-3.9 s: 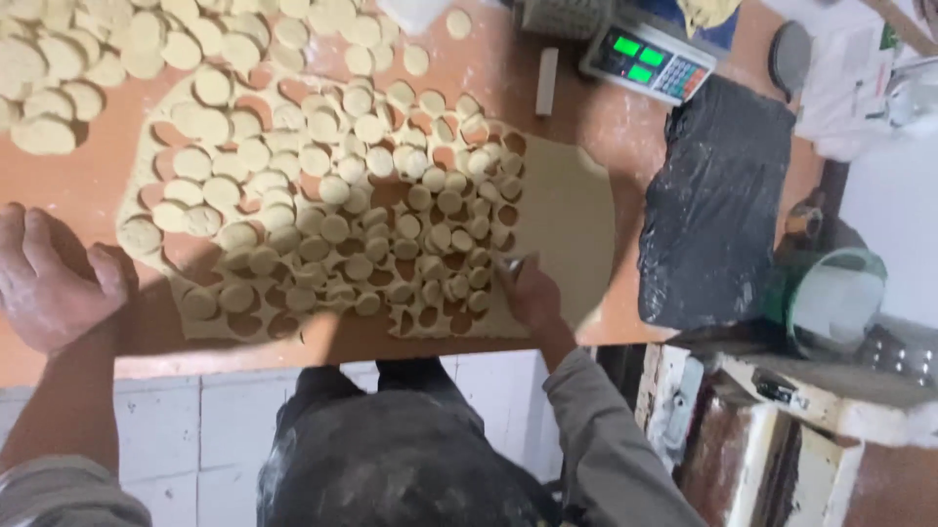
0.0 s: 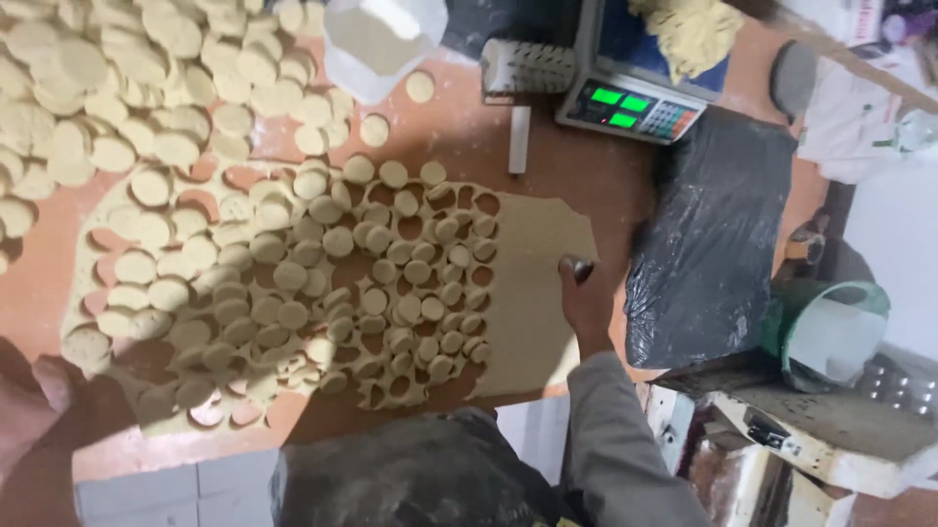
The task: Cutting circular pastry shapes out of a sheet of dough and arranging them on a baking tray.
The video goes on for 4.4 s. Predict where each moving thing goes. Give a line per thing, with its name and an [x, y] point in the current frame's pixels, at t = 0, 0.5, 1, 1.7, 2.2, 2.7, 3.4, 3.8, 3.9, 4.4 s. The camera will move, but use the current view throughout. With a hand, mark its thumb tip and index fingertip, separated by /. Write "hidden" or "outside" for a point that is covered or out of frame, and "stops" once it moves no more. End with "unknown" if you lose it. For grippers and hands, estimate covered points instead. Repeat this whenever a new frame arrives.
small round metal pastry cutter: [580, 269] [610, 353] [645, 353] [667, 363] stops
rolled dough sheet with cut-out holes: [340, 285] [340, 285] [340, 285] [404, 281] [425, 280] [423, 282] [429, 298] stops
handful of dough rounds: hidden hidden hidden hidden hidden hidden hidden hidden [505, 337] [489, 239]
handful of dough rounds: hidden hidden hidden hidden hidden hidden hidden [569, 267] [557, 257] [523, 243]
right hand: [563, 260]/[583, 260] [594, 343]/[607, 353] [618, 349]/[642, 352] [602, 372]/[587, 349] [602, 366]/[588, 348] [584, 352]/[575, 351] [564, 304]/[565, 291] [565, 272]/[564, 257] [551, 268]/[557, 239] [525, 244]/[544, 233]

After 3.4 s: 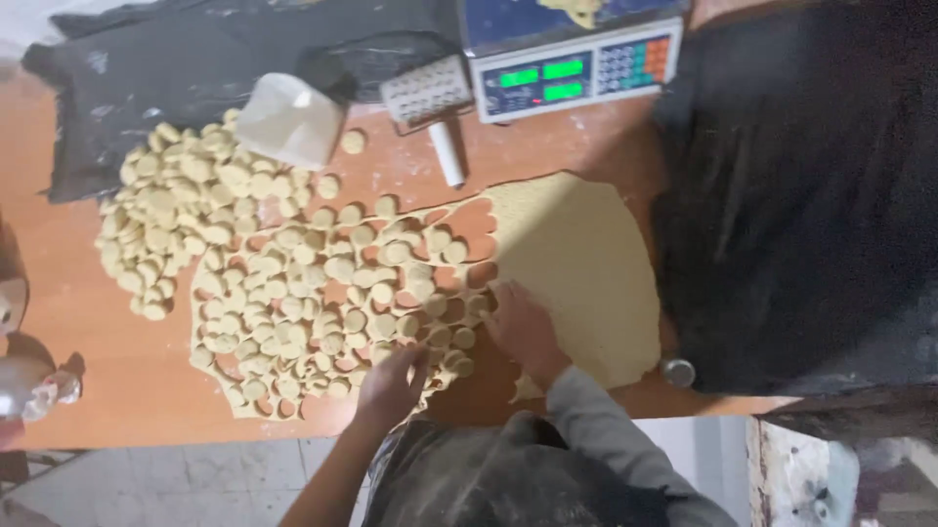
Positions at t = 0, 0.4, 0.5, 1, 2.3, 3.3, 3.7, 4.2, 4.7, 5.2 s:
handful of dough rounds: hidden hidden [406, 346] [413, 256] [328, 166] hidden hidden hidden hidden hidden
handful of dough rounds: hidden [484, 270] [474, 263] [451, 253] hidden hidden hidden hidden hidden hidden
handful of dough rounds: hidden hidden hidden hidden hidden [393, 264] [403, 292] [416, 323] [428, 325] [336, 169]
handful of dough rounds: hidden hidden hidden hidden [410, 231] [460, 307] [476, 335] [479, 341] [471, 316] [447, 306]
left hand: [422, 357]/[418, 350] [391, 375]/[395, 367] [398, 352]/[402, 338] [424, 274]/[425, 253] [347, 208]/[346, 191] [398, 299]/[413, 268] [404, 311]/[415, 293] [416, 340]/[431, 320] [427, 348]/[438, 326] [352, 216]/[353, 182]
right hand: [487, 309]/[500, 294] [472, 278]/[484, 261] [465, 275]/[473, 244] [450, 254]/[469, 240] [417, 249]/[401, 226] [457, 322]/[454, 303] [468, 349]/[470, 331] [467, 349]/[488, 335] [458, 335]/[475, 316] [433, 315]/[440, 302]

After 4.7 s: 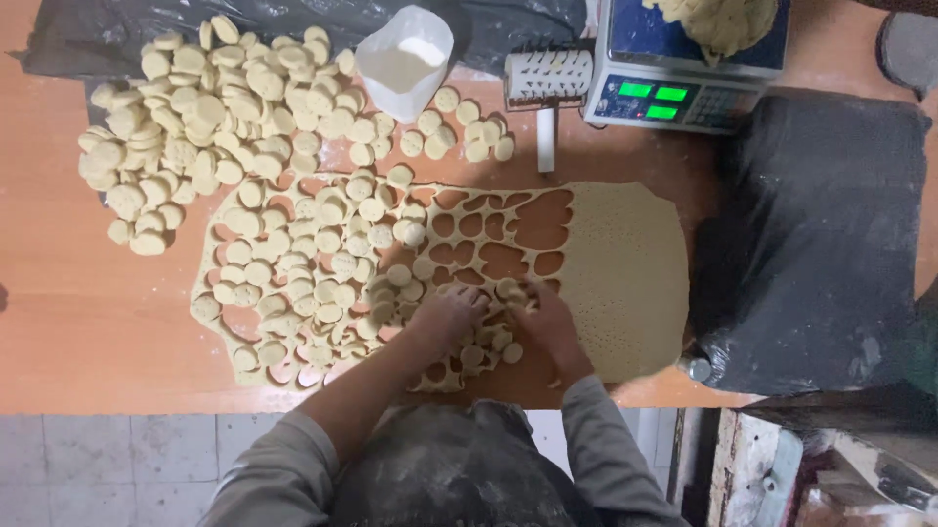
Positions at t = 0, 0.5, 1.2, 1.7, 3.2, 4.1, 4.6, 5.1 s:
handful of dough rounds: [469, 299] [422, 122] hidden hidden hidden hidden hidden hidden
handful of dough rounds: [516, 296] [504, 283] [397, 241] [434, 190] hidden hidden hidden hidden
handful of dough rounds: hidden hidden [355, 201] [343, 192] [341, 138] hidden hidden hidden
handful of dough rounds: hidden hidden hidden hidden hidden [301, 204] [254, 238] [307, 255]
handful of dough rounds: hidden hidden hidden hidden [362, 203] [369, 266] [337, 264] [396, 252]
left hand: [466, 322]/[479, 302] [428, 175]/[434, 140] [339, 219]/[348, 177] [339, 224]/[354, 195] [332, 150]/[342, 136] [312, 207]/[312, 191] [263, 230]/[255, 214] [299, 270]/[304, 279]
right hand: [503, 313]/[517, 296] [490, 289]/[494, 278] [385, 253]/[397, 213] [412, 206]/[422, 183] [352, 231]/[354, 185] [359, 270]/[371, 249] [327, 270]/[345, 243] [393, 248]/[390, 233]

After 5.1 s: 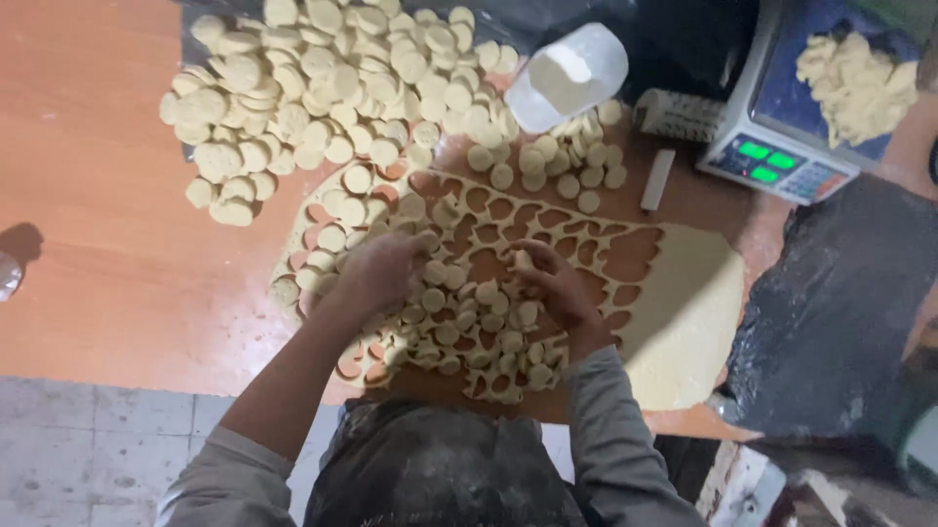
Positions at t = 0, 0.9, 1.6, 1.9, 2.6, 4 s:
handful of dough rounds: [422, 246] [432, 286] [466, 182] [482, 45] hidden hidden
handful of dough rounds: [523, 263] [469, 304] [523, 127] hidden hidden hidden
handful of dough rounds: hidden hidden hidden hidden [471, 273] [489, 344]
handful of dough rounds: hidden hidden hidden hidden [508, 291] [533, 349]
left hand: [415, 261]/[411, 269] [431, 314]/[451, 291] [492, 213]/[484, 214] [484, 94]/[509, 70] [474, 298]/[489, 271] [505, 350]/[499, 321]
right hand: [526, 261]/[515, 241] [470, 323]/[461, 301] [508, 145]/[505, 133] [533, 205]/[536, 195] [519, 338]/[501, 298] [524, 368]/[540, 345]

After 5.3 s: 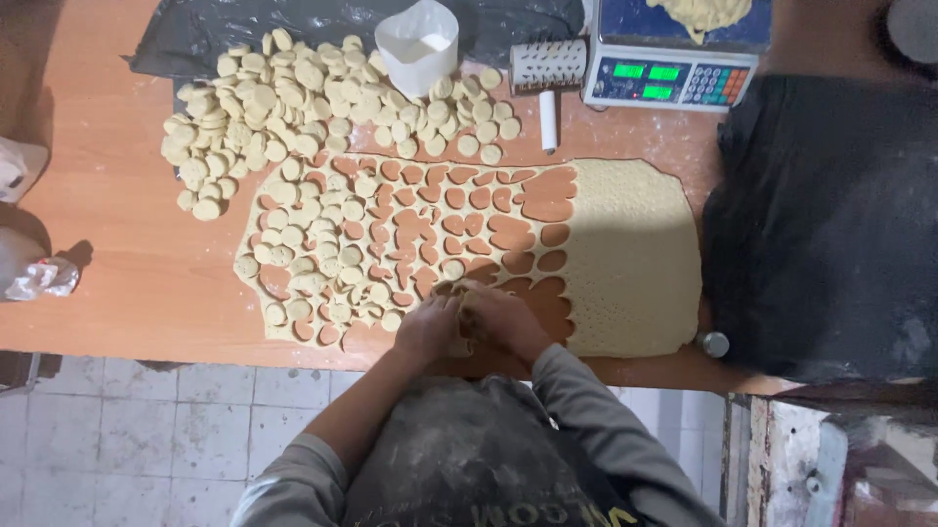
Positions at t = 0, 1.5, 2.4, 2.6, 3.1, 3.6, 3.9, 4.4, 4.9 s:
handful of dough rounds: [444, 297] [395, 164] hidden hidden hidden hidden hidden hidden hidden
handful of dough rounds: [469, 297] [489, 165] hidden hidden hidden hidden hidden hidden hidden
handful of dough rounds: hidden hidden hidden [455, 310] [369, 299] [363, 272] [364, 271] [272, 262] [272, 252]
handful of dough rounds: hidden hidden [515, 286] [496, 282] [449, 266] [387, 313] [387, 304] [392, 320] [324, 233]
left hand: [453, 323]/[454, 310] [399, 161]/[398, 170] [465, 318]/[471, 301] [453, 317]/[454, 294] [366, 275]/[383, 271] [371, 282]/[378, 272] [366, 287]/[376, 268] [281, 259]/[287, 264] [291, 271]/[287, 249]
right hand: [469, 319]/[462, 300] [480, 175]/[489, 149] [515, 277]/[513, 275] [484, 292]/[492, 276] [436, 278]/[461, 270] [375, 326]/[386, 295] [376, 321]/[387, 298] [380, 325]/[393, 301] [327, 257]/[322, 233]

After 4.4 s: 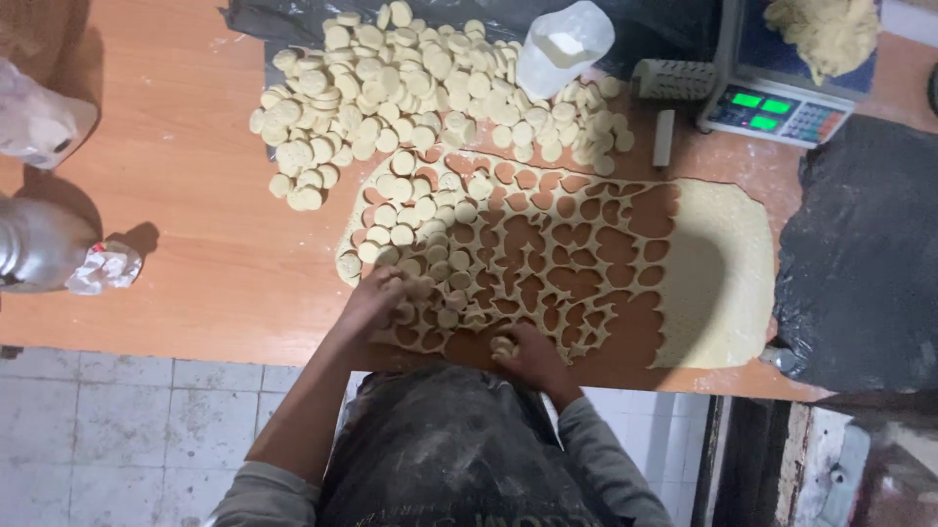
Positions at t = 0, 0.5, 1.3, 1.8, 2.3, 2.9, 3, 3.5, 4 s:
handful of dough rounds: [407, 285] [400, 271] [449, 238] [483, 50] hidden hidden hidden hidden hidden
handful of dough rounds: [503, 347] [452, 256] [571, 174] [592, 88] hidden hidden hidden hidden hidden
handful of dough rounds: hidden hidden hidden hidden [416, 187] [395, 191] [416, 199] [403, 214] [422, 209]
handful of dough rounds: hidden hidden hidden hidden hidden [461, 175] [455, 194] [483, 199] [468, 209]
left hand: [421, 286]/[419, 288] [418, 293]/[416, 270] [450, 222]/[452, 222] [495, 67]/[503, 51] [432, 188]/[434, 178] [418, 197]/[399, 182] [417, 192]/[418, 186] [405, 211]/[404, 202] [436, 208]/[422, 188]
right hand: [493, 351]/[501, 326] [454, 282]/[449, 256] [559, 183]/[555, 173] [579, 119]/[580, 92] [505, 181]/[505, 155] [454, 181]/[464, 172] [445, 191]/[455, 176] [483, 201]/[478, 194] [466, 221]/[475, 205]

